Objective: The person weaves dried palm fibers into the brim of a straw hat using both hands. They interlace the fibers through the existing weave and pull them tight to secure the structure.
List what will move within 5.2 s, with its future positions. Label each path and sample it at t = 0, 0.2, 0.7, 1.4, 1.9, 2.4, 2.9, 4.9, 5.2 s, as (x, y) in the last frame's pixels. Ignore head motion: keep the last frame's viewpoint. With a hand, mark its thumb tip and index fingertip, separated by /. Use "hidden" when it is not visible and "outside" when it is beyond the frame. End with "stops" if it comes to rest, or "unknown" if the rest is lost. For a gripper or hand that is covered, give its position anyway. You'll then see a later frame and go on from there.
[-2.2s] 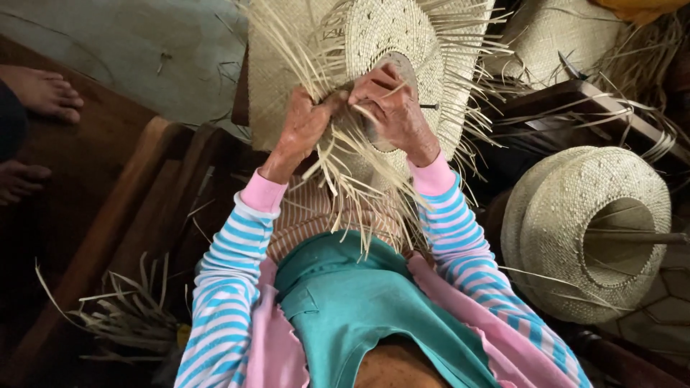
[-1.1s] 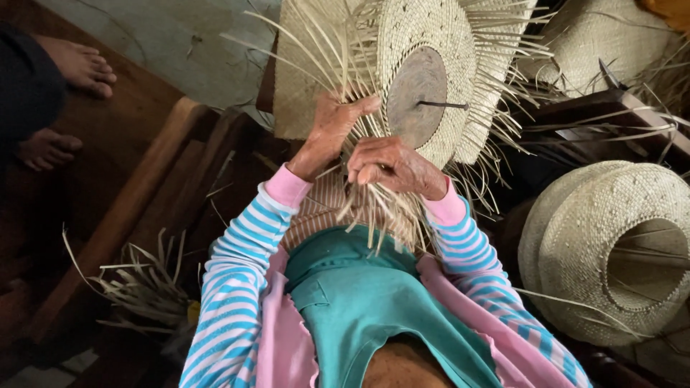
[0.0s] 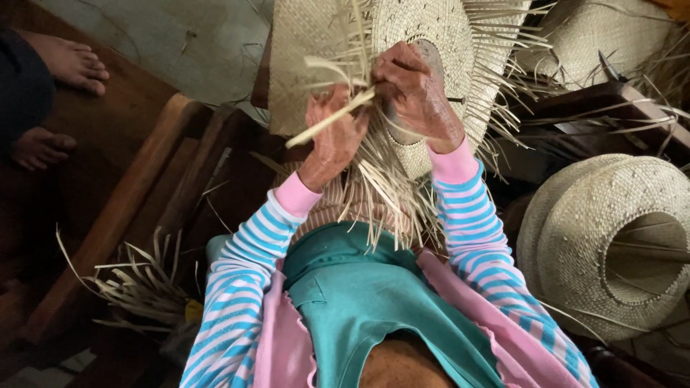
partly woven straw hat with loose fibers: (410, 88) (411, 88) (413, 91) (411, 85) (403, 87) (424, 74) (415, 62) (408, 73) (410, 72)
left hand: (366, 98)/(345, 80) (368, 88)/(345, 109) (357, 88)/(343, 100) (336, 116)/(329, 130) (337, 111)/(340, 125) (344, 105)/(348, 100) (332, 91)/(329, 93) (338, 90)/(340, 104) (336, 91)/(331, 105)
right hand: (379, 73)/(379, 87) (380, 82)/(385, 86) (323, 160)/(332, 155) (402, 95)/(404, 77) (406, 109)/(375, 80) (336, 106)/(342, 90) (334, 82)/(345, 84) (349, 69)/(354, 57) (359, 59)/(348, 65)

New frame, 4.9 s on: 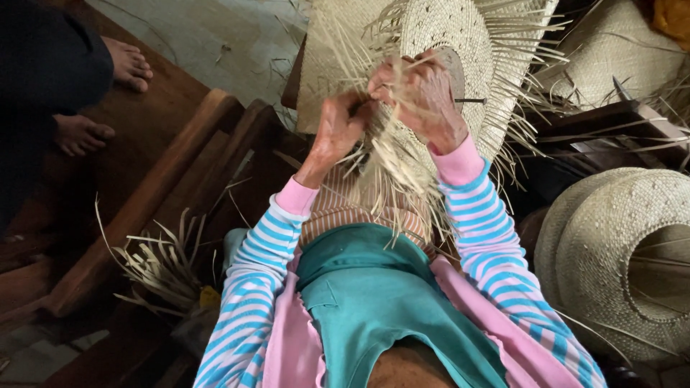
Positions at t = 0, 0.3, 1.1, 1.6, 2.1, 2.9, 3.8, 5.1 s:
left hand: (368, 105)/(368, 117) (366, 106)/(361, 118) (377, 96)/(369, 112) (374, 100)/(380, 102) (381, 90)/(388, 97) (380, 84)/(376, 97) (387, 80)/(384, 89) (379, 88)/(383, 97)
right hand: (380, 85)/(385, 75) (389, 78)/(378, 82) (383, 92)/(386, 94) (376, 86)/(377, 59) (380, 75)/(386, 72) (396, 71)/(397, 72) (398, 76)/(402, 82) (399, 56)/(395, 66)

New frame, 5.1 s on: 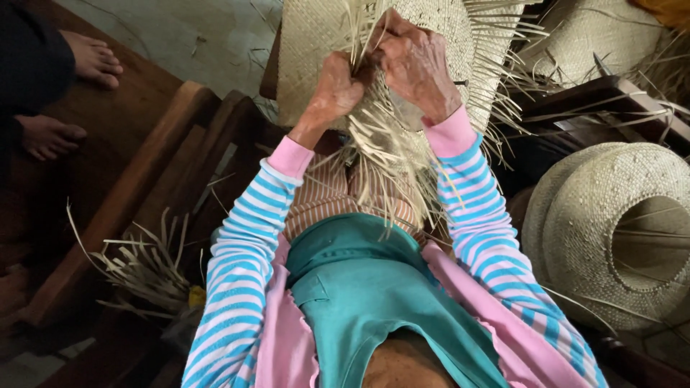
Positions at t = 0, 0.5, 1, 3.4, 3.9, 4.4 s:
partly woven straw hat with loose fibers: (412, 75) (413, 75) (434, 71) (427, 95) stops
long dried palm fiber strip: hidden hidden hidden hidden (467, 200) (415, 194)
left hand: (363, 73)/(367, 83) (367, 70)/(366, 77) (374, 70)/(364, 83) (324, 175)/(330, 166) (340, 183)/(337, 195) (316, 185)/(324, 175)
right hand: (381, 38)/(378, 49) (380, 35)/(380, 47) (414, 77)/(397, 71) (420, 182)/(441, 171) (348, 201)/(348, 180) (415, 191)/(418, 192)

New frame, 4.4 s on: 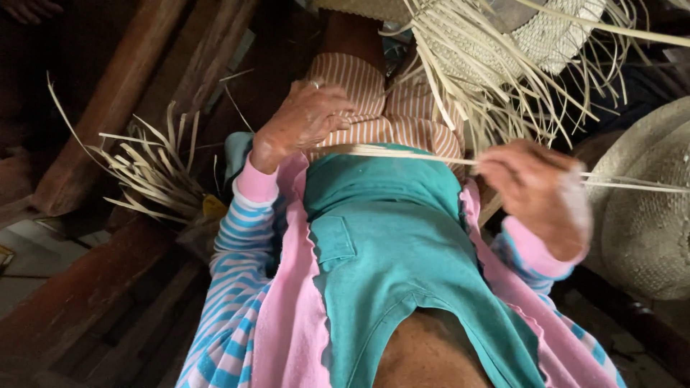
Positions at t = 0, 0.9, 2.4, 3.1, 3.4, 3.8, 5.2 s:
partly woven straw hat with loose fibers: (507, 27) (507, 27) (507, 27) (507, 27) (507, 27) (507, 27) outside
long dried palm fiber strip: (474, 163) (536, 147) (547, 109) (522, 132) (537, 114) (579, 106) outside
left hand: (344, 125)/(356, 112) (415, 135)/(400, 145) (445, 124)/(435, 128) (434, 109)/(395, 126) (439, 92)/(395, 109) (450, 111)/(430, 131) outside
right hand: (477, 160)/(479, 161) (549, 146)/(547, 139) (560, 114)/(553, 118) (584, 138)/(558, 148) (576, 125)/(559, 127) (456, 168)/(454, 174) outside

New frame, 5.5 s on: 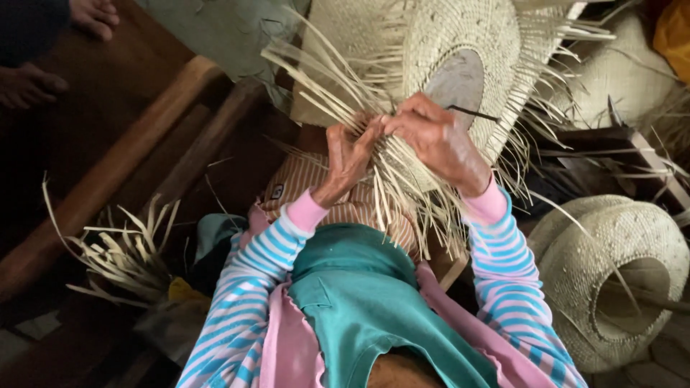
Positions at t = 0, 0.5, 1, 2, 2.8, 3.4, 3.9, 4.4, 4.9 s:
partly woven straw hat with loose fibers: (453, 92) (436, 92) (430, 90) (432, 91) (438, 91) (440, 92) stops
long dried palm fiber strip: (528, 194) (508, 165) (419, 106) (476, 114) (483, 117) (442, 51) (426, 68) stops
left hand: (382, 117)/(382, 130) (372, 149)/(364, 143) (322, 153)/(326, 155) (342, 137)/(343, 134) (361, 130)/(361, 142) stops
right hand: (390, 131)/(385, 127) (369, 134)/(372, 135) (421, 87)/(423, 100) (393, 108)/(406, 126) (396, 106)/(408, 123) (484, 81)/(497, 62) (411, 109)/(409, 100) (406, 107)/(427, 89) (403, 108)/(415, 92)

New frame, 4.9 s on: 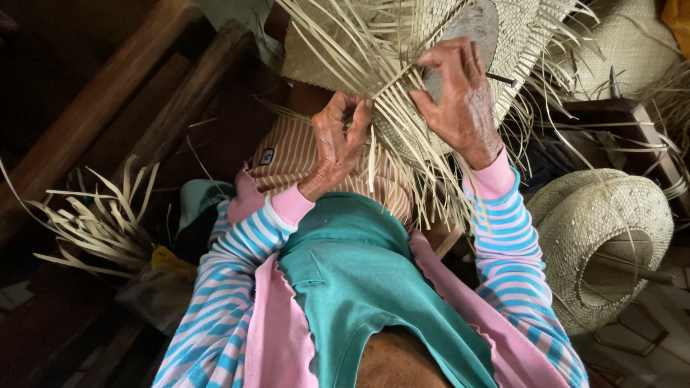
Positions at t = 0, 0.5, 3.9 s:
left hand: (364, 102)/(360, 114) (368, 109)/(363, 109) (381, 82)/(383, 97)
right hand: (409, 79)/(424, 62) (444, 75)/(435, 84) (403, 77)/(394, 89)

